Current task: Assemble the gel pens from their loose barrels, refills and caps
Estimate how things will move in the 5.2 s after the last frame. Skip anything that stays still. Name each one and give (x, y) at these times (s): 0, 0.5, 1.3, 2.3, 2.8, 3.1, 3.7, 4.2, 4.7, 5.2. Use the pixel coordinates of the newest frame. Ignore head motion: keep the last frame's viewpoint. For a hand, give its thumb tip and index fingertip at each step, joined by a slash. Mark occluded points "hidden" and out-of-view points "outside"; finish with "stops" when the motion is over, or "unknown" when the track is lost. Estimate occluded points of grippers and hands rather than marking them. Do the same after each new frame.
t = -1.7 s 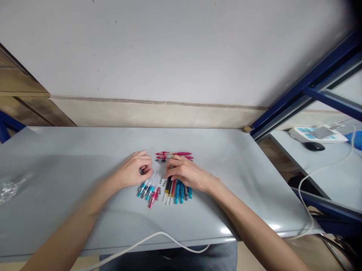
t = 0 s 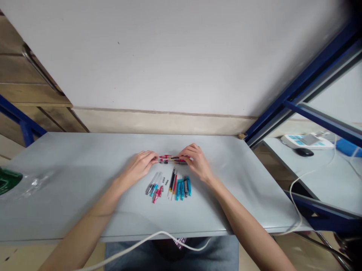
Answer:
clear pen barrel with blue grip: (154, 160) (162, 161) (166, 158) (169, 160) (166, 159) (166, 158) (165, 157) (165, 156) (166, 157) (157, 161)
small metal spring: (167, 182) (167, 182) (167, 182) (167, 182) (167, 182) (170, 172) (178, 151) (175, 157) (173, 157) hidden
left hand: (157, 160)/(158, 161) (166, 160)/(167, 162) (167, 160)/(168, 160) (170, 162)/(171, 162) (168, 159)/(169, 159) (166, 157)/(166, 159) (164, 157)/(165, 160) (166, 157)/(164, 161) (167, 158)/(166, 161) (173, 164)/(172, 164)
right hand: (181, 155)/(178, 159) (177, 158)/(173, 160) (176, 159)/(174, 159) (174, 161)/(174, 163) (172, 169)/(171, 171) (168, 181)/(164, 182) (180, 153)/(177, 156) (179, 154)/(178, 156) (177, 157)/(176, 156) (172, 159)/(172, 159)

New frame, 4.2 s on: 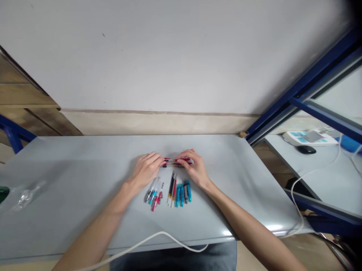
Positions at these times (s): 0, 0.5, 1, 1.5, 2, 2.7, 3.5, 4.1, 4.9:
clear pen barrel with blue grip: (163, 162) (164, 163) (155, 167) (156, 169) (156, 168) (156, 166) (155, 165) (160, 165) (165, 163)
blue pen cap section: (189, 191) (189, 191) (189, 191) (189, 191) (207, 155) (181, 160) (174, 161) stops
left hand: (164, 161)/(162, 165) (166, 163)/(165, 165) (172, 169)/(171, 168) (172, 169)/(176, 167) (170, 167)/(175, 165) (169, 167)/(172, 166) (170, 165)/(172, 158) (161, 166)/(176, 155) (169, 166)/(173, 162)
right hand: (178, 159)/(177, 160) (176, 162)/(175, 161) (171, 166)/(170, 164) (188, 207)/(188, 175) (215, 147)/(200, 160) (186, 151)/(180, 159) (178, 159)/(176, 162) (177, 164)/(175, 162) (179, 160)/(178, 163)

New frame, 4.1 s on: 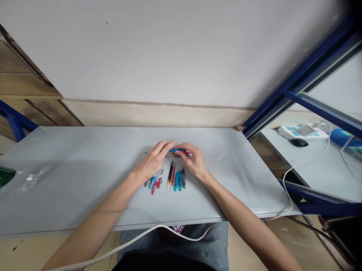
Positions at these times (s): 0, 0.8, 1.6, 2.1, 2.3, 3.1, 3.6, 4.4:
clear pen barrel with blue grip: (160, 152) (165, 151) (167, 152) (168, 151) (168, 151) (168, 150) (166, 155) (166, 158)
blue pen cap section: (178, 151) (176, 150) (181, 151) (180, 150) (180, 150) (183, 149) (184, 154) (183, 158)
left hand: (161, 153)/(176, 142) (169, 153)/(172, 150) (169, 154)/(174, 151) (170, 152)/(171, 150) (170, 153)/(171, 149) (168, 152)/(169, 151) (168, 155)/(168, 155) (169, 159)/(171, 158)
right hand: (177, 151)/(174, 149) (178, 147)/(177, 151) (176, 150)/(175, 153) (177, 147)/(179, 155) (178, 147)/(182, 157) (181, 146)/(183, 154) (179, 154)/(183, 158) (181, 160)/(181, 157)

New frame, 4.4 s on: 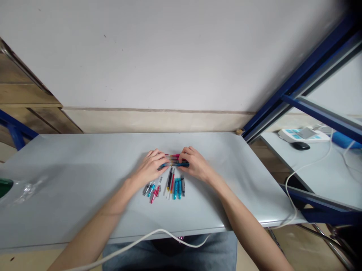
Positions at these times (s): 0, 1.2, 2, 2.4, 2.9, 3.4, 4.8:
clear pen barrel with dark grip: (146, 190) (146, 190) (147, 182) (150, 169) (152, 162) (154, 163) (165, 160)
black ink refill: (169, 181) (169, 181) (169, 181) (162, 187) (162, 188) (164, 188) (173, 158)
left hand: (168, 166)/(170, 164) (150, 175)/(147, 174) (155, 167)/(151, 171) (155, 166)/(153, 168) (155, 161)/(153, 164) (157, 162)/(155, 164) (167, 163)/(169, 162)
right hand: (180, 166)/(181, 164) (172, 175)/(166, 183) (176, 174)/(169, 182) (175, 174)/(167, 180) (174, 174)/(168, 182) (175, 174)/(171, 182) (183, 156)/(178, 159)

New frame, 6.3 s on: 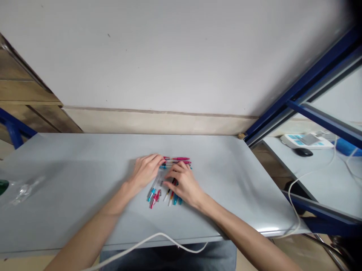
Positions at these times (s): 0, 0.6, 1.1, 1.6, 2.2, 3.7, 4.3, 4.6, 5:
clear pen barrel with dark grip: (165, 166) (158, 166) (152, 166) (155, 167) stops
dark grey pen cap section: (185, 194) (185, 194) (185, 194) (185, 194) (184, 191) (179, 164) (178, 164) stops
small metal spring: (161, 183) (168, 172) (174, 164) (173, 165) hidden hidden hidden hidden hidden
left hand: (162, 160)/(162, 163) (161, 162)/(161, 164) (163, 164)/(165, 167) (167, 167)/(169, 169) (169, 168)/(173, 166) stops
right hand: (165, 182)/(166, 179) (164, 179)/(165, 181) (178, 161)/(176, 162) (174, 164)/(174, 166) (186, 184)/(182, 173) (183, 157)/(181, 160) (181, 160)/(177, 161) stops

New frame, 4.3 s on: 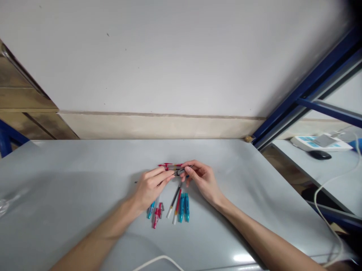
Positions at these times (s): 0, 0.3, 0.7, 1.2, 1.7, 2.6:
clear pen barrel with dark grip: (157, 177) (155, 177) (156, 176) (161, 174) (164, 172) (167, 176)
left hand: (169, 175)/(175, 173) (169, 175)/(175, 173) (169, 174)/(175, 174) (167, 175)/(177, 156) (169, 173)/(171, 170) (169, 175)/(170, 174)
right hand: (186, 166)/(181, 167) (186, 165)/(183, 166) (185, 167)/(181, 168) (183, 175)/(177, 175) (184, 173)/(180, 172) (183, 171)/(185, 183)

